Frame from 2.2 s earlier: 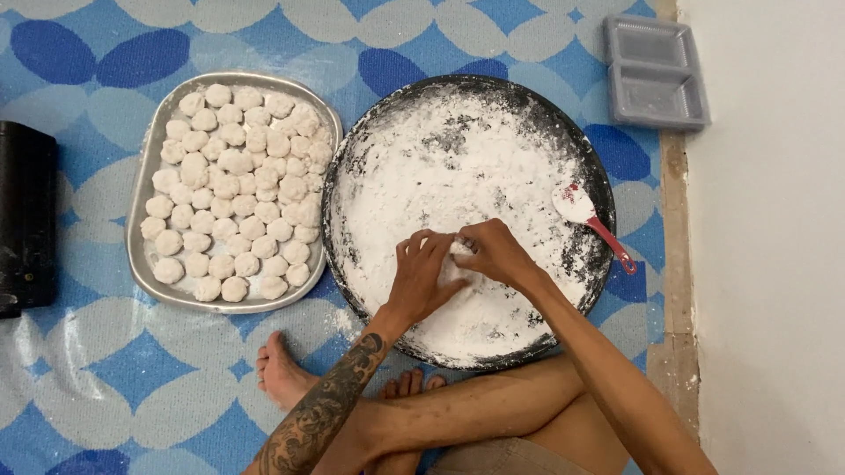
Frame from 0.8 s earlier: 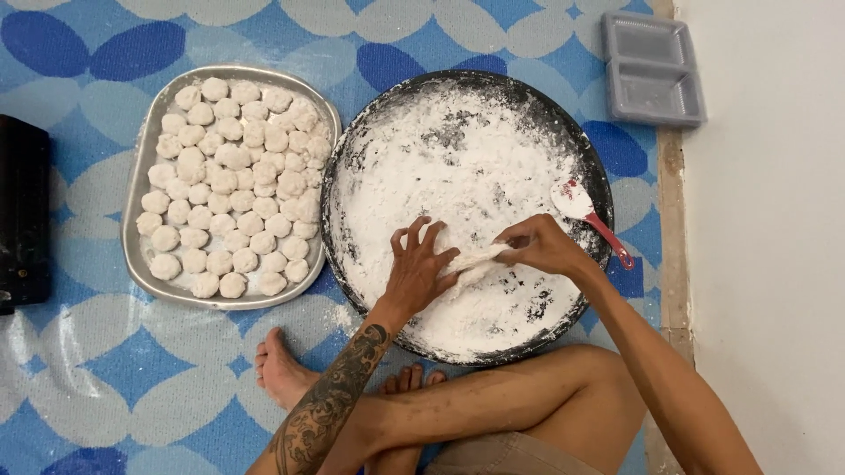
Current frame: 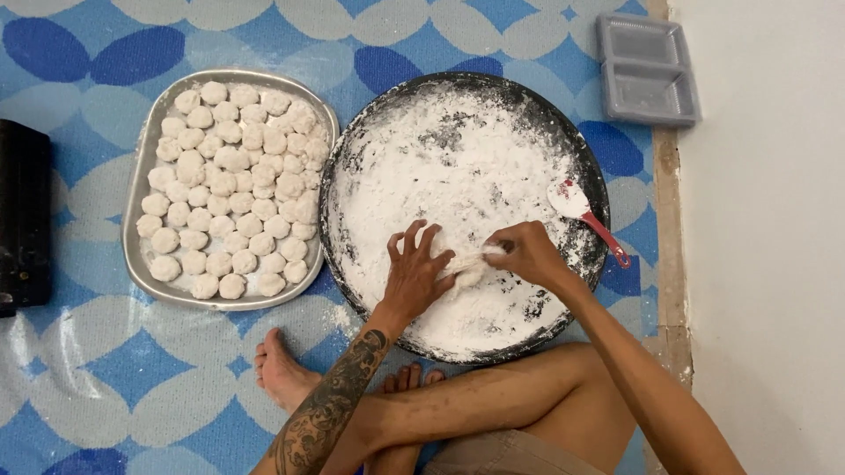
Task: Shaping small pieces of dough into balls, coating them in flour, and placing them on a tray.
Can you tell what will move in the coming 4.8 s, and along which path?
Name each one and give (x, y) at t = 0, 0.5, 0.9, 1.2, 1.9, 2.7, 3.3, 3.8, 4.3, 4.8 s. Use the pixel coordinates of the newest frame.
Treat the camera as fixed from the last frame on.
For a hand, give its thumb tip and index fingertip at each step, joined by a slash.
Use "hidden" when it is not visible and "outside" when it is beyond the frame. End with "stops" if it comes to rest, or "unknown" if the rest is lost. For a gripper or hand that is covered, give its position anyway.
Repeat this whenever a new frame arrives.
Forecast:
small floured dough piece: hidden (529, 243) (548, 228) (585, 198) (483, 220) (468, 203) (427, 204) (436, 192) (436, 198) (404, 196)
left hand: (455, 275)/(448, 260) (455, 276)/(448, 261) (451, 276)/(447, 260) (450, 278)/(448, 263) (432, 279)/(411, 225) (432, 278)/(410, 225) (428, 274)/(401, 223) (397, 246)/(381, 205) (392, 246)/(379, 208) (389, 247)/(377, 209)
right hand: (488, 264)/(484, 252) (523, 251)/(522, 235) (540, 234)/(544, 220) (599, 189)/(591, 189) (477, 226)/(483, 213) (465, 213)/(466, 204) (431, 214)/(429, 211) (425, 202)/(429, 183) (443, 211)/(438, 196) (409, 200)/(405, 190)

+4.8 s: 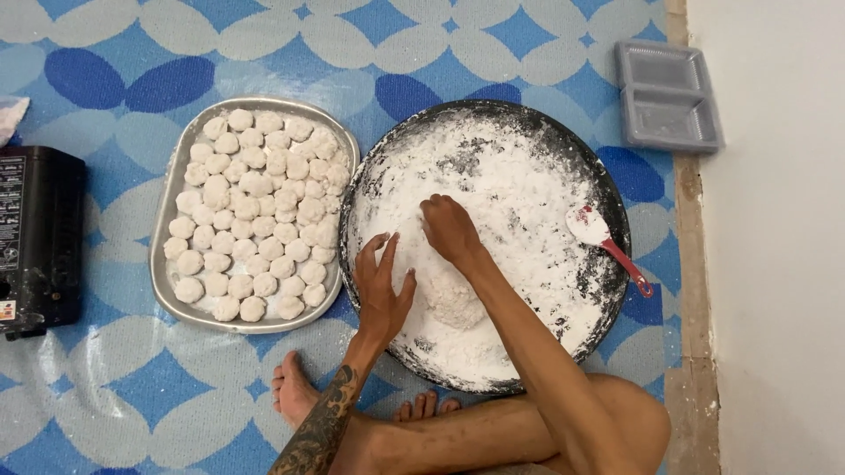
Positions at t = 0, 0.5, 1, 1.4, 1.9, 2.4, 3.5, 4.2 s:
small floured dough piece: (422, 218) (437, 235) (444, 236) (447, 237) (452, 244) (460, 257) (454, 244) (453, 244)
left hand: (409, 271)/(397, 234) (434, 244)/(430, 232) (433, 243)/(420, 220) (440, 250)/(439, 231) (445, 257)/(432, 227) (455, 273)/(464, 245) (442, 248)/(440, 233) (447, 252)/(442, 236)
right hand: (427, 222)/(423, 212) (444, 239)/(444, 228) (452, 243)/(455, 225) (454, 239)/(468, 227) (455, 246)/(458, 237) (462, 253)/(472, 234) (473, 247)/(468, 235) (464, 251)/(462, 240)

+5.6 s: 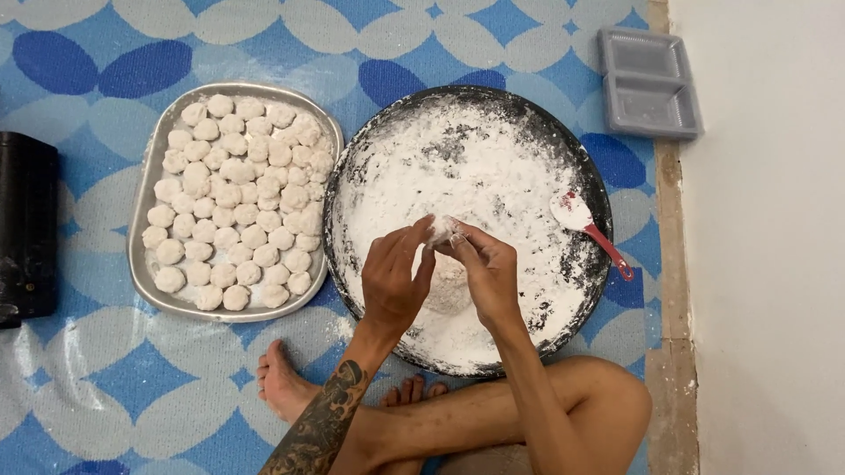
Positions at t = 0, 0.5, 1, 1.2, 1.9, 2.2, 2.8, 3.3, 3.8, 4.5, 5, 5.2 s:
small floured dough piece: (442, 230) (445, 232) (442, 236) (443, 238) (446, 239) (453, 243) (455, 244) (459, 240) (453, 247) (450, 261) stops
left hand: (426, 240)/(429, 218) (443, 250)/(423, 213) (432, 244)/(434, 231) (432, 243)/(434, 229) (429, 243)/(430, 226) (446, 257)/(444, 228) (447, 256)/(447, 234) (447, 252)/(435, 214) (437, 256)/(441, 243) (438, 254)/(427, 236) (446, 262)/(448, 249) (442, 252)/(433, 225)
right hand: (451, 237)/(441, 222) (452, 235)/(456, 223) (438, 247)/(450, 221) (451, 243)/(449, 232) (460, 242)/(465, 229) (460, 246)/(463, 241) (464, 255)/(472, 237) (460, 248)/(462, 235) (458, 255)/(462, 242) (440, 275)/(444, 257) (445, 272)/(461, 261) (450, 269)/(463, 245)

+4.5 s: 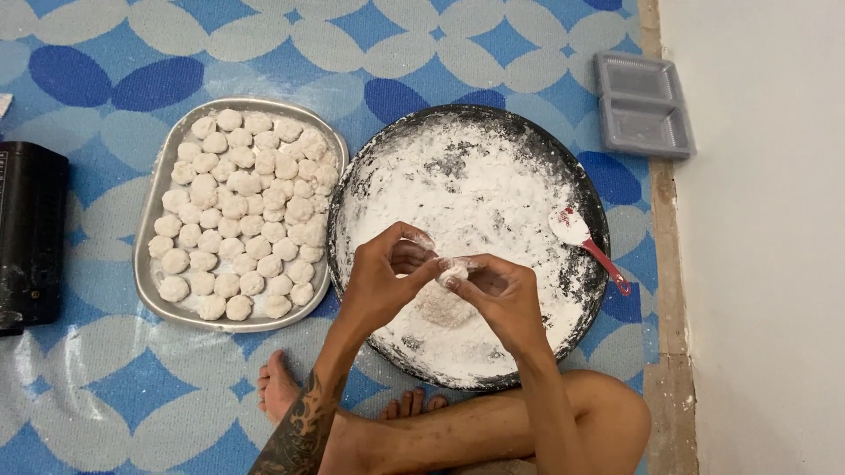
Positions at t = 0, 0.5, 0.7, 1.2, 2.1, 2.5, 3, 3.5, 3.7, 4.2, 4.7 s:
small floured dough piece: (453, 272) (461, 270) (455, 269) (457, 267) (456, 261) (461, 258) (465, 269) (470, 263) (465, 264) (469, 253) (470, 246)
left hand: (442, 265)/(431, 247) (450, 273)/(451, 260) (445, 263)/(437, 237) (452, 277)/(440, 252) (450, 270)/(443, 238) (455, 269)/(443, 246) (452, 270)/(455, 258) (469, 279)/(462, 248) (457, 271)/(457, 252) (454, 265)/(455, 244) (466, 259)/(462, 233)
right hand: (443, 286)/(447, 269) (447, 283)/(463, 272) (453, 280)/(466, 257) (470, 262)/(467, 264) (468, 261)/(474, 253) (473, 264)/(478, 257) (476, 269)/(471, 253) (473, 261)/(467, 260) (474, 269)/(475, 242) (476, 257)/(474, 255) (480, 253)/(482, 247)

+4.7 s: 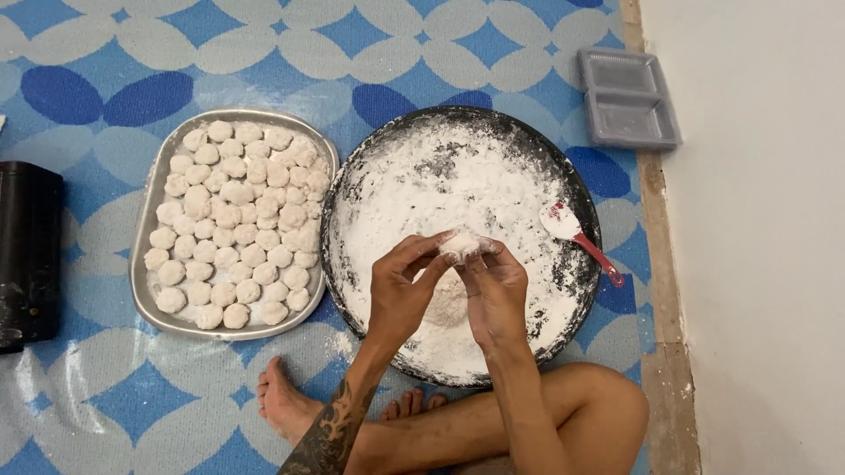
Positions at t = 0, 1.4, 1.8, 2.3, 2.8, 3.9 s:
left hand: (455, 257)/(451, 231) (444, 254)/(446, 244) (436, 251)/(423, 224) (444, 252)/(449, 228) (447, 256)/(443, 240) (443, 260)/(439, 240)
right hand: (471, 251)/(472, 245) (461, 251)/(468, 244) (451, 251)/(460, 248) (472, 248)/(467, 241) (467, 254)/(465, 244) (465, 251)/(462, 230)

